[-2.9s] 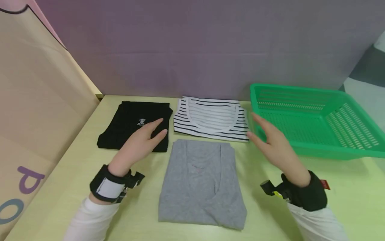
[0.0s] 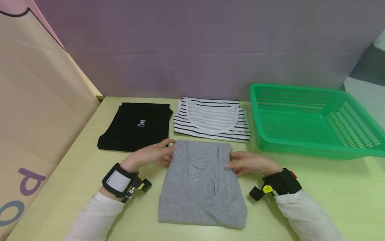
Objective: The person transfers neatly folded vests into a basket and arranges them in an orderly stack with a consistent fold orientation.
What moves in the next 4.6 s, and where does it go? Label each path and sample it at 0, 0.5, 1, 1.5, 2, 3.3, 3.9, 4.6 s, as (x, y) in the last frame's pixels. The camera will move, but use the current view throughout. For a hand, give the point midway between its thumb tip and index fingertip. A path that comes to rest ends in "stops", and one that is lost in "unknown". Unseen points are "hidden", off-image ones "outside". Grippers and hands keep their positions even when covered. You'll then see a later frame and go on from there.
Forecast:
left hand: (178, 145) (176, 147) (181, 148) (184, 152) (188, 156) (190, 162) (191, 170) (191, 163)
right hand: (225, 165) (222, 164) (216, 157) (213, 168) (214, 167) (214, 174) (215, 177) (218, 166)

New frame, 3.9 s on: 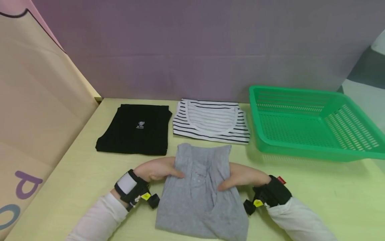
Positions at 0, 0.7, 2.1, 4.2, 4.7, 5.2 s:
folded gray vest: (202, 192) (204, 182) (206, 177) (212, 173) (216, 169) (223, 165)
left hand: (190, 172) (190, 165) (187, 161) (188, 156) (193, 150) (199, 147)
right hand: (214, 180) (218, 168) (222, 168) unknown

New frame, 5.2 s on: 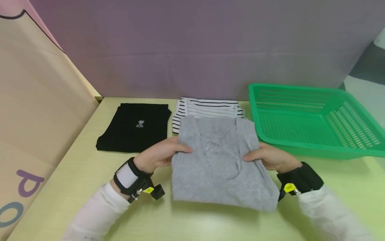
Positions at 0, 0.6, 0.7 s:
folded gray vest: (221, 163) (231, 157) (233, 155)
left hand: (197, 146) (206, 137) (207, 136)

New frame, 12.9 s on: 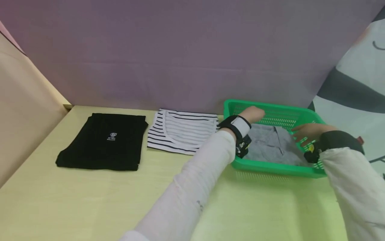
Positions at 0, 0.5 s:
right hand: (295, 133) (289, 126)

